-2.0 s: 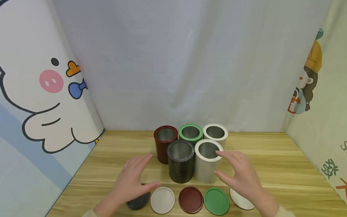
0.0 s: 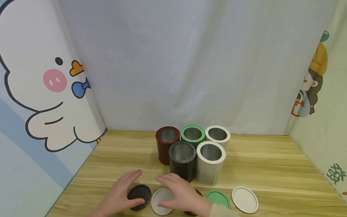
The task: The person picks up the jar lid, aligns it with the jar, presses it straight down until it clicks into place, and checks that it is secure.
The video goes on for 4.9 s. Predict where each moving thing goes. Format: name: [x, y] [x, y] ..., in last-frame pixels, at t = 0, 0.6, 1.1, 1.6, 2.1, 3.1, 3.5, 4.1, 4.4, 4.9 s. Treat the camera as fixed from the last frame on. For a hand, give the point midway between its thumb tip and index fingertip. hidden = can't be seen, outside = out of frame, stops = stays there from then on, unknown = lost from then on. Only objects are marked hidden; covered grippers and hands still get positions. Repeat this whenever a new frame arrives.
black round jar lid: [139, 197] [139, 197] [139, 197] [139, 197] [139, 197] [140, 196] [140, 196] [141, 189] [141, 187] [142, 180]
left hand: [144, 180] [142, 183] [139, 187] [138, 190] [138, 190] [138, 191] [138, 189] [137, 183] [138, 181] [138, 175]
right hand: [156, 185] [149, 189] [147, 188] [145, 192] [143, 193] [144, 192] [144, 190] [145, 183] [145, 182] [147, 176]

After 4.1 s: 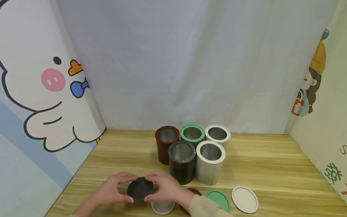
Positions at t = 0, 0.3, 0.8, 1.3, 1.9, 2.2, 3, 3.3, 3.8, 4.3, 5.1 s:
black round jar lid: [140, 189] [140, 188] [141, 180] [151, 173] [165, 169] [170, 166] [179, 155] [181, 152] stops
left hand: [137, 183] [137, 181] [138, 175] [146, 169] [160, 165] [164, 162] [173, 152] [175, 149] stops
right hand: [144, 183] [145, 182] [146, 176] [154, 170] [168, 165] [172, 163] [181, 153] [183, 150] [183, 146] stops

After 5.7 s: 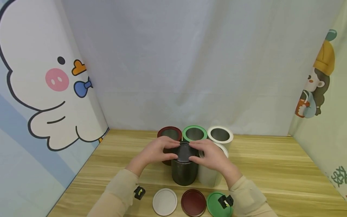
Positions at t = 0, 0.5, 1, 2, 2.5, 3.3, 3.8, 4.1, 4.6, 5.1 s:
left hand: [176, 148] [177, 148] [177, 149] [177, 149] [177, 149] [177, 148] [176, 152] [174, 158] [171, 164] [170, 170]

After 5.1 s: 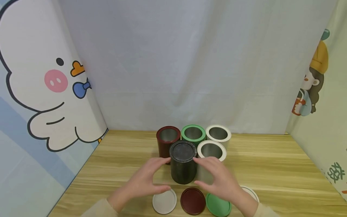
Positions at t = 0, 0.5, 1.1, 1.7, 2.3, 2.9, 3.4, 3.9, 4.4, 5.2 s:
left hand: [169, 169] [169, 173] [167, 183] [162, 189] [161, 192] [160, 193] [160, 193] [160, 194] [159, 193] [160, 188]
right hand: [191, 166] [186, 176] [178, 187] [173, 191] [171, 194] [167, 194] [167, 194] [167, 195] [167, 194] [170, 188]

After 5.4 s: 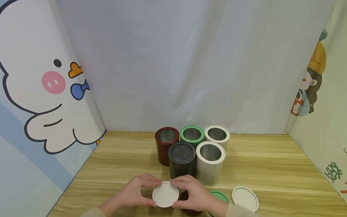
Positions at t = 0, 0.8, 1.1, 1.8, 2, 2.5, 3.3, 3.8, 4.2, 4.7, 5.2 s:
off-white round jar lid: [165, 194] [170, 185] [174, 182] [186, 173] [190, 171] [199, 164] [209, 153] stops
left hand: [159, 188] [163, 179] [167, 177] [177, 170] [180, 168] [188, 161] [197, 152] [200, 147] stops
right hand: [169, 188] [174, 180] [178, 176] [188, 169] [191, 167] [200, 162] [210, 153] [212, 148] stops

